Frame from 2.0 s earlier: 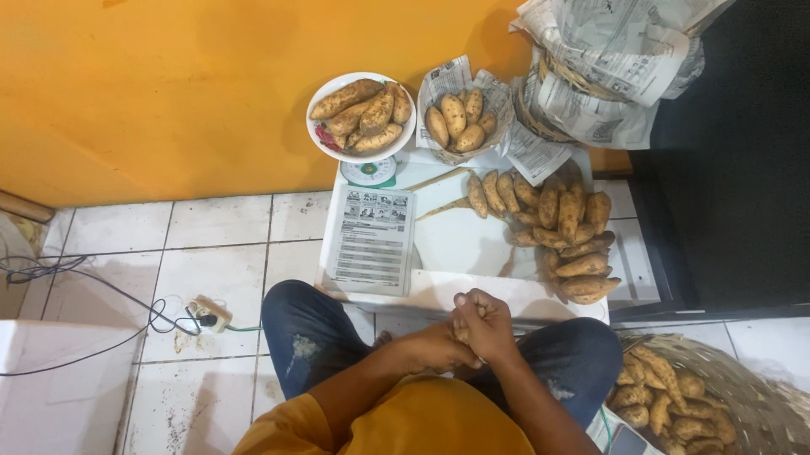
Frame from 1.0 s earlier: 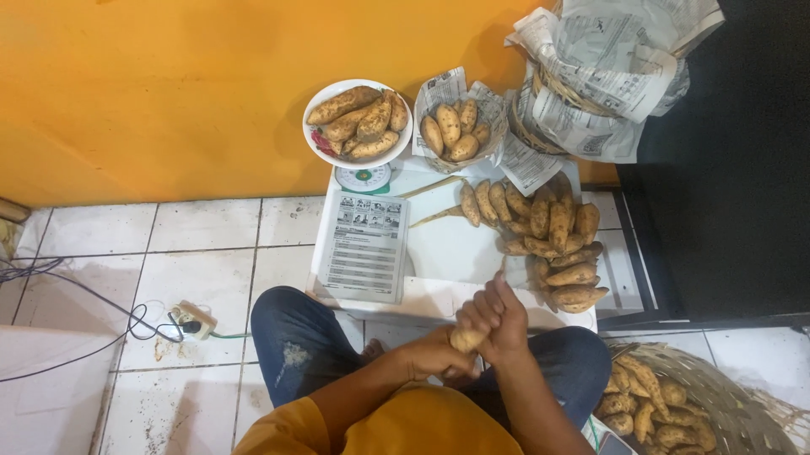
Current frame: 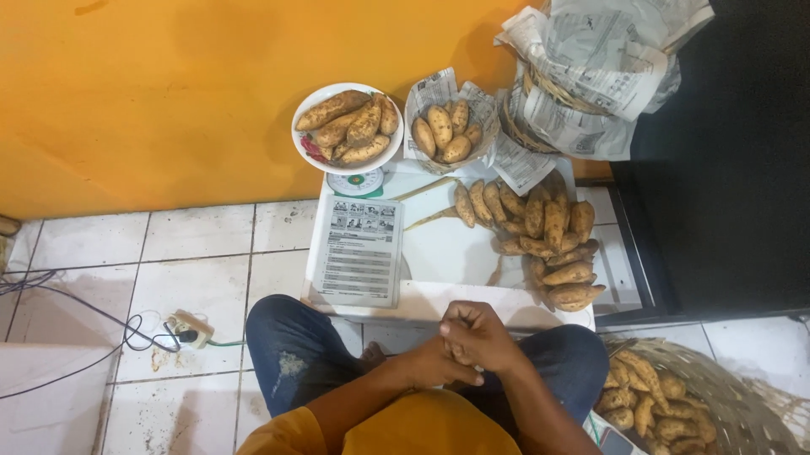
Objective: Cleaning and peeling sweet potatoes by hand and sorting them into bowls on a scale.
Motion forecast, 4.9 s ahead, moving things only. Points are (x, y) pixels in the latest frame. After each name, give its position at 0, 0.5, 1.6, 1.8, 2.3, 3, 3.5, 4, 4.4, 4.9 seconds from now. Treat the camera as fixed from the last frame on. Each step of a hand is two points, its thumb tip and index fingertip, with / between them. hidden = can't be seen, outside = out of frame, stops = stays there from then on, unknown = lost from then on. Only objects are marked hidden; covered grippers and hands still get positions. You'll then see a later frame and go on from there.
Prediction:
tapered sweet potato: (461, 350) (458, 346) (444, 325) (445, 327) (438, 318) (432, 324) (423, 316) (429, 309) (436, 311) (447, 332)
left hand: (476, 381)/(466, 373) (471, 376)/(474, 371) (441, 316)/(438, 296) (448, 320)/(449, 302) (433, 304)/(433, 292) (419, 289)/(425, 304) (433, 300)/(436, 307) (443, 316)/(439, 292) (442, 321)/(443, 313) (457, 356)/(457, 342)
right hand: (442, 328)/(450, 337) (455, 312)/(456, 331) (455, 312)/(438, 308) (459, 314)/(436, 319) (438, 339)/(446, 309) (432, 345)/(436, 321) (430, 337)/(423, 331) (447, 328)/(436, 350) (456, 314)/(452, 305) (460, 320)/(460, 325)

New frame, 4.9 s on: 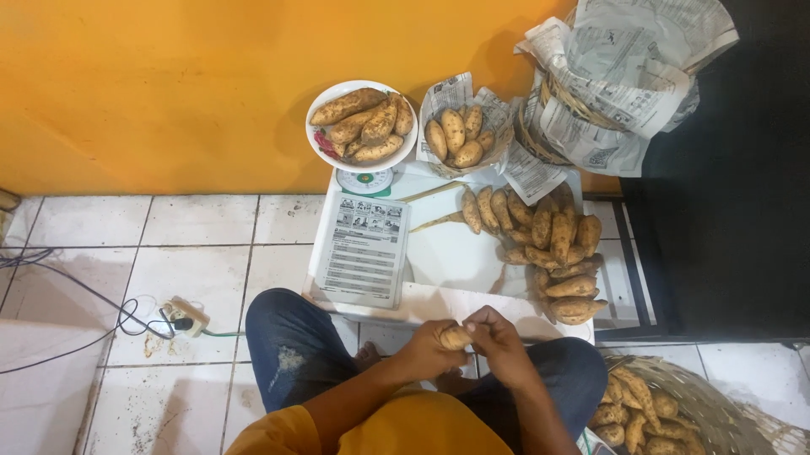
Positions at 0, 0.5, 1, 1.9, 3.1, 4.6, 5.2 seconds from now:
left hand: (465, 362)/(466, 349) (459, 346)/(454, 337) (470, 369)/(465, 361) (466, 351)/(465, 342) (456, 338)/(462, 325) (457, 346)/(455, 337) (459, 344)/(455, 335)
right hand: (469, 327)/(468, 332) (467, 318)/(463, 326) (461, 328)/(453, 332) (458, 331)/(457, 317) (463, 329)/(459, 323) (475, 319)/(471, 322) (469, 314)/(461, 323)

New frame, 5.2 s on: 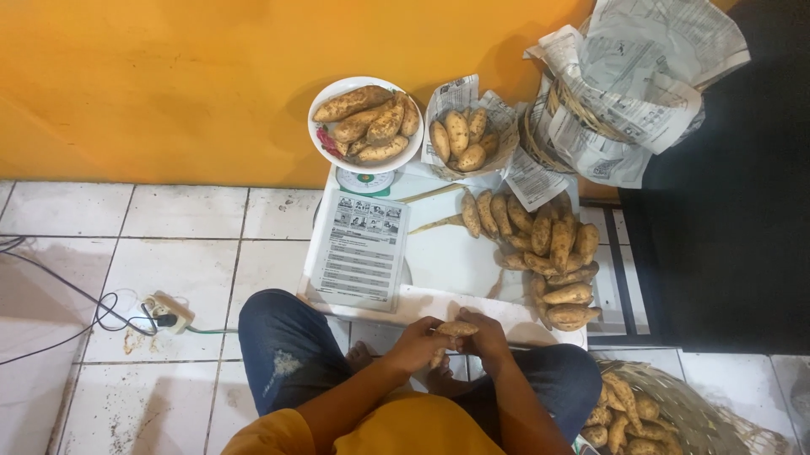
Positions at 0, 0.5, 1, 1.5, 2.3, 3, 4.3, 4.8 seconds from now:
tapered sweet potato: (457, 329) (436, 308) (425, 238) (381, 119) (407, 123) (397, 99) stops
slender sweet potato: (471, 214) (471, 214) (471, 214) (471, 214) (471, 214) (469, 220) (424, 345) (448, 319)
left hand: (456, 344)/(451, 334) (429, 322)/(439, 310) (426, 253)/(419, 233) (386, 139)/(367, 113) (416, 116)/(412, 116) (480, 244)/(480, 206) (426, 295)/(430, 314) (437, 298)/(450, 310)
right hand: (465, 312)/(457, 321) (470, 303)/(461, 324) (469, 308)/(461, 326) (465, 309)/(457, 332) (469, 311)/(459, 334) (470, 313)/(460, 334) (455, 324)/(448, 341) (460, 324)/(444, 319)

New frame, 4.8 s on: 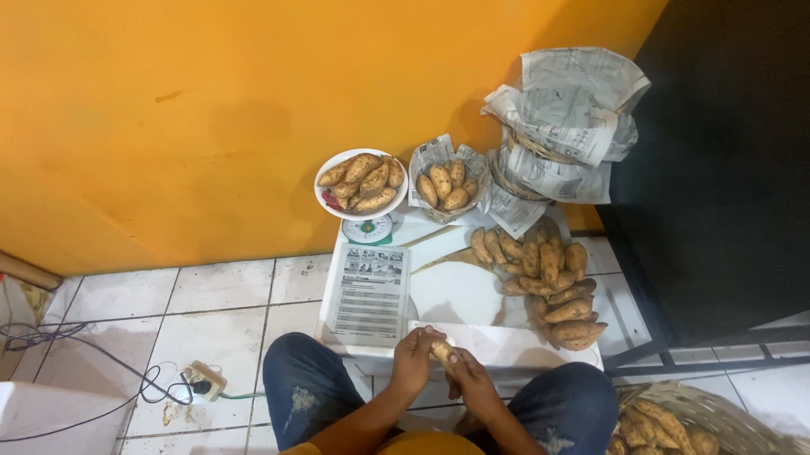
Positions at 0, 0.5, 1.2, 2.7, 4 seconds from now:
left hand: (428, 331)/(442, 343) (456, 354)/(462, 336) (442, 332)/(440, 335) stops
right hand: (455, 357)/(442, 356) (467, 344)/(457, 380) (456, 353)/(444, 381) (442, 361)/(438, 361) (462, 342)/(449, 377)

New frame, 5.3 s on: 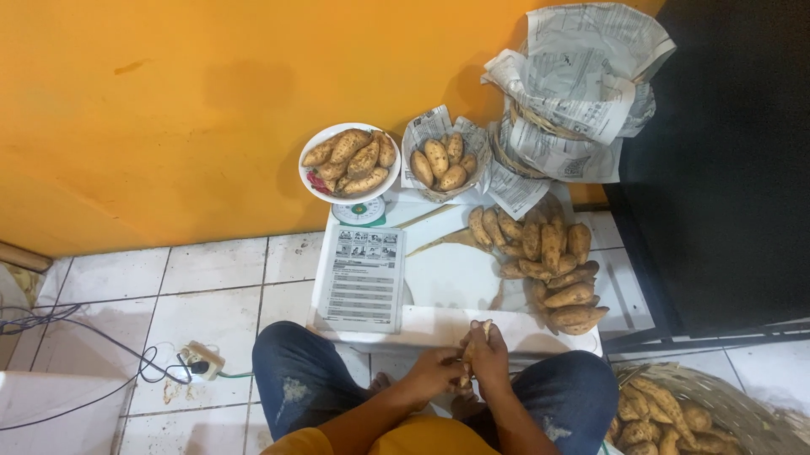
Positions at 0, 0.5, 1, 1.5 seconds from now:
left hand: (467, 370)/(472, 362) (459, 376)/(455, 365) (470, 375)/(471, 385) (474, 388)/(470, 382)

